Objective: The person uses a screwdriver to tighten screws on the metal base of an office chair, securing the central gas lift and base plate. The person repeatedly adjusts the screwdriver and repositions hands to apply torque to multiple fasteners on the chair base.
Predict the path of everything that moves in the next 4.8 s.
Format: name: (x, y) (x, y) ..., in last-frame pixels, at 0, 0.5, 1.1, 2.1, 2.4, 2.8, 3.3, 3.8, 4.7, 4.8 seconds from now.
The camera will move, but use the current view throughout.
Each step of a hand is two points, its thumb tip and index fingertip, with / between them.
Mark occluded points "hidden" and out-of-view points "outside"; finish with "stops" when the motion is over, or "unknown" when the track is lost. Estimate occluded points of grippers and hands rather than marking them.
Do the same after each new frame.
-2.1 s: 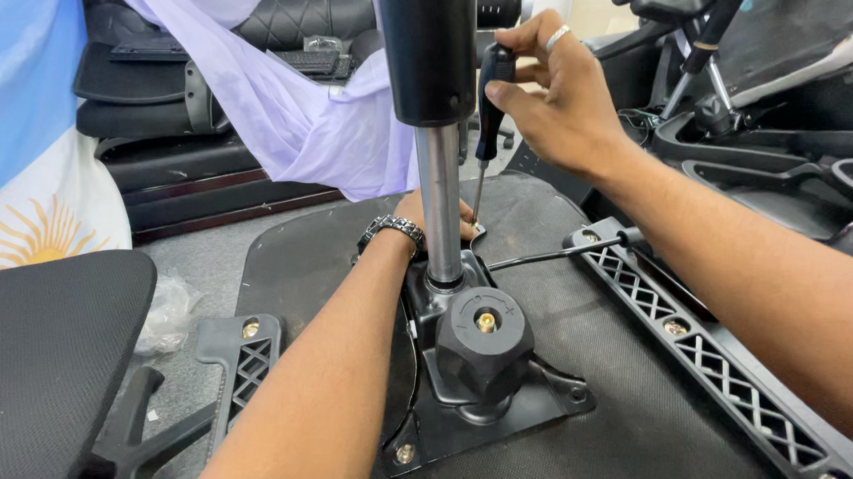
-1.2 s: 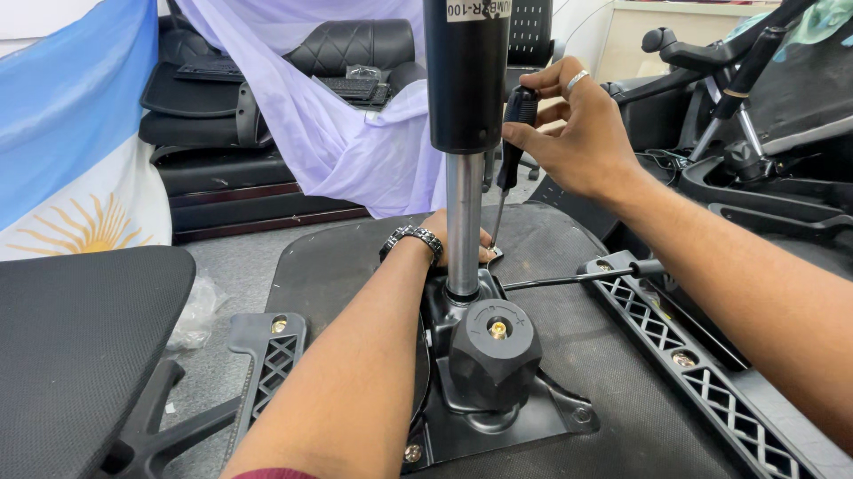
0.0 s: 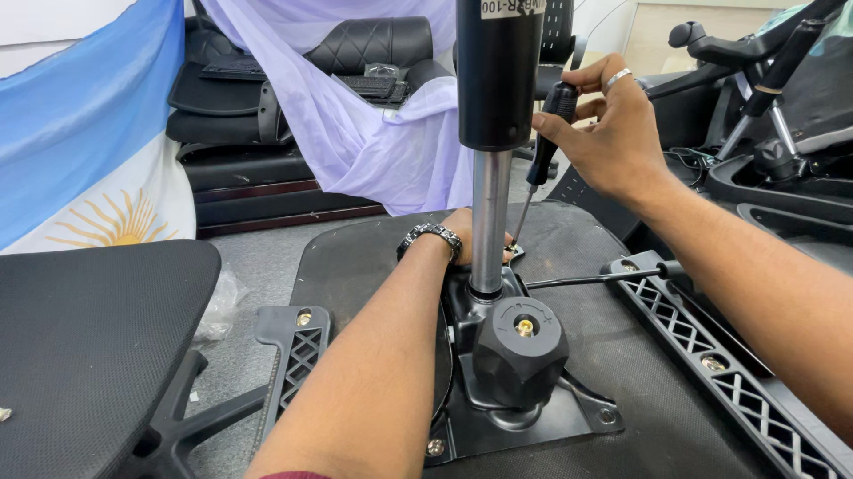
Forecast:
black-handled screwdriver: (544, 156) (529, 158) (527, 160) (529, 163) (530, 161) (527, 162) stops
right hand: (542, 123)/(574, 87) (533, 118)/(553, 82) (529, 120)/(545, 84) (522, 119)/(544, 88) (524, 117)/(547, 83) (517, 124)/(549, 87) (512, 125)/(543, 87) (508, 126)/(548, 94) (512, 117)/(542, 101) (515, 122)/(555, 99)

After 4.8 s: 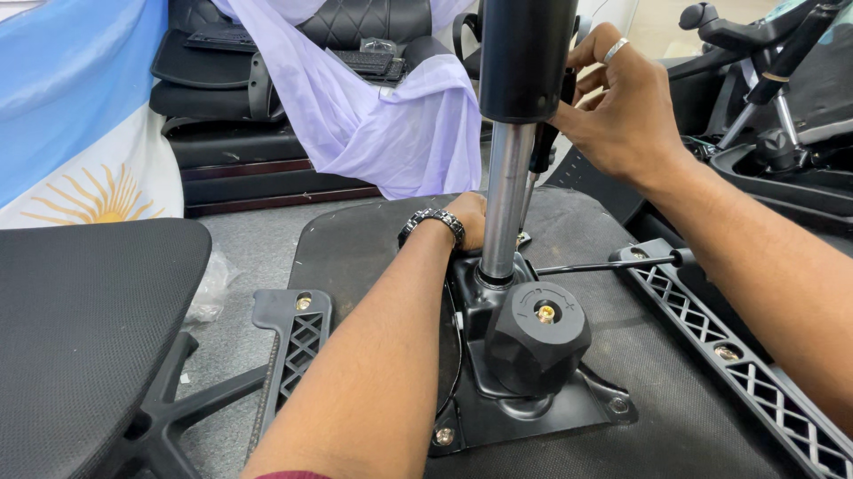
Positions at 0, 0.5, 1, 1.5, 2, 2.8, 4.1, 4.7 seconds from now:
black-handled screwdriver: (541, 146) (549, 142) (552, 143) (562, 145) (567, 144) (555, 140) (552, 148) (550, 147)
small metal screw: (520, 239) (521, 235) (525, 235) (533, 234) (539, 237) (531, 236) stops
left hand: (513, 236)/(492, 222) (515, 242)/(504, 223) (517, 247)/(512, 228) (521, 252)/(519, 229) stops
right hand: (534, 99)/(577, 74) (552, 96)/(577, 66) (552, 99)/(579, 60) (565, 115)/(592, 64) (568, 117)/(596, 67) (563, 102)/(579, 64) (551, 108)/(578, 68) (551, 115)/(580, 73)

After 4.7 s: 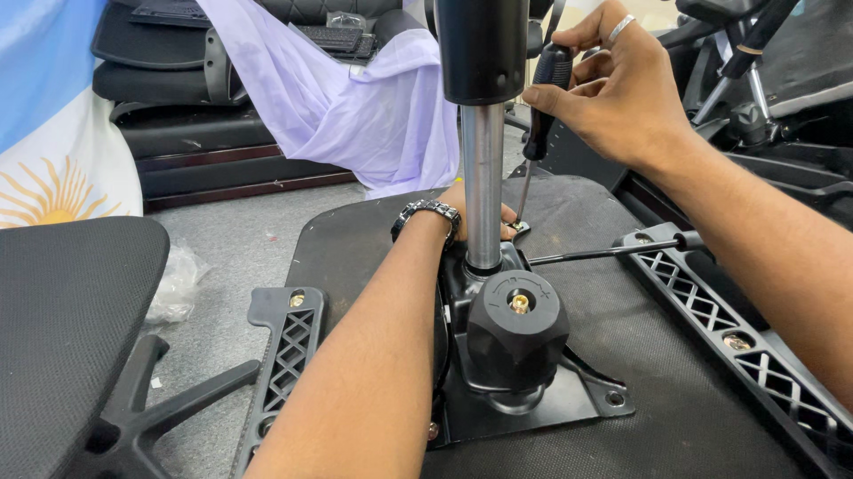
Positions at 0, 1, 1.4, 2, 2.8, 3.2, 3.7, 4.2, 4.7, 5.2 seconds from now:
right hand: (539, 93)/(569, 47) (535, 96)/(570, 44) (541, 90)/(564, 43) (535, 97)/(562, 41) (540, 97)/(561, 51) (543, 103)/(566, 54) (535, 100)/(565, 53) (530, 93)/(556, 50) (521, 101)/(558, 50) (526, 99)/(552, 49)

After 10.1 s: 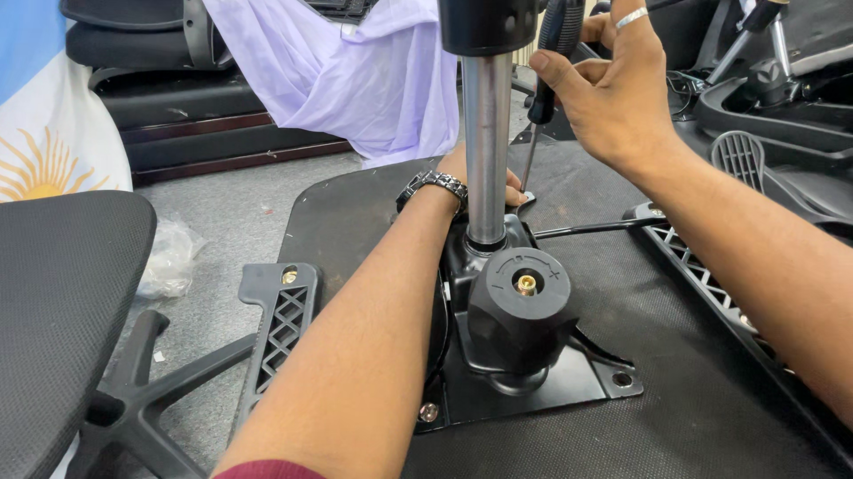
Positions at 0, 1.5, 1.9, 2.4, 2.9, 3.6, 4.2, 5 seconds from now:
black-handled screwdriver: (545, 88) (603, 84) (620, 82) (609, 79) (605, 79) (593, 86) (593, 85) (585, 90)
small metal screw: (522, 197) (566, 198) (572, 196) (570, 194) (571, 193) (567, 194) (562, 199) (557, 201)
left hand: (523, 206)/(513, 174) (564, 207)/(556, 192) (565, 208)/(562, 193) (570, 213)/(563, 196) (572, 212)/(563, 198) (569, 215)/(561, 199) (569, 217)/(557, 202) (562, 217)/(554, 202)
right hand: (541, 57)/outside (598, 50)/(645, 11) (625, 48)/(676, 4) (599, 57)/outside (596, 54)/outside (568, 64)/outside (585, 57)/outside (564, 63)/outside

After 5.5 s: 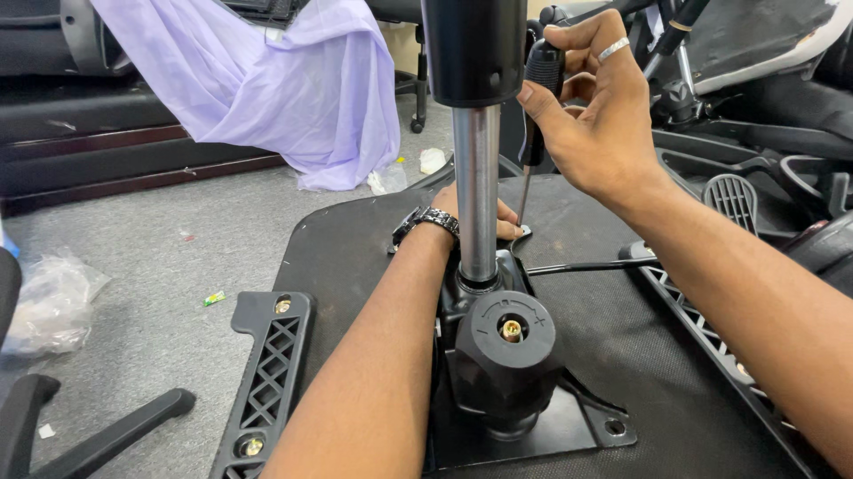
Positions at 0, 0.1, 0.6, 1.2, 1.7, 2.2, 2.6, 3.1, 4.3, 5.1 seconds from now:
black-handled screwdriver: (536, 129) (538, 130) (532, 128) (541, 126) (538, 127) (544, 127) (546, 124) (532, 131) (563, 121) (427, 140)
left hand: (518, 238)/(510, 222) (517, 239)/(512, 223) (512, 238)/(509, 223) (510, 238)/(511, 224) (512, 236)/(513, 224) (515, 235)/(518, 225) (512, 235)/(512, 225) (511, 228)/(510, 220) (463, 234)/(454, 230) (380, 246)/(384, 239)
right hand: (520, 92)/(557, 51) (515, 93)/(556, 54) (516, 90)/(543, 38) (530, 86)/(566, 37) (519, 88)/(564, 40) (524, 82)/(568, 40) (527, 81)/(574, 36) (504, 100)/(530, 53) (563, 96)/(638, 37) (417, 116)/(461, 108)

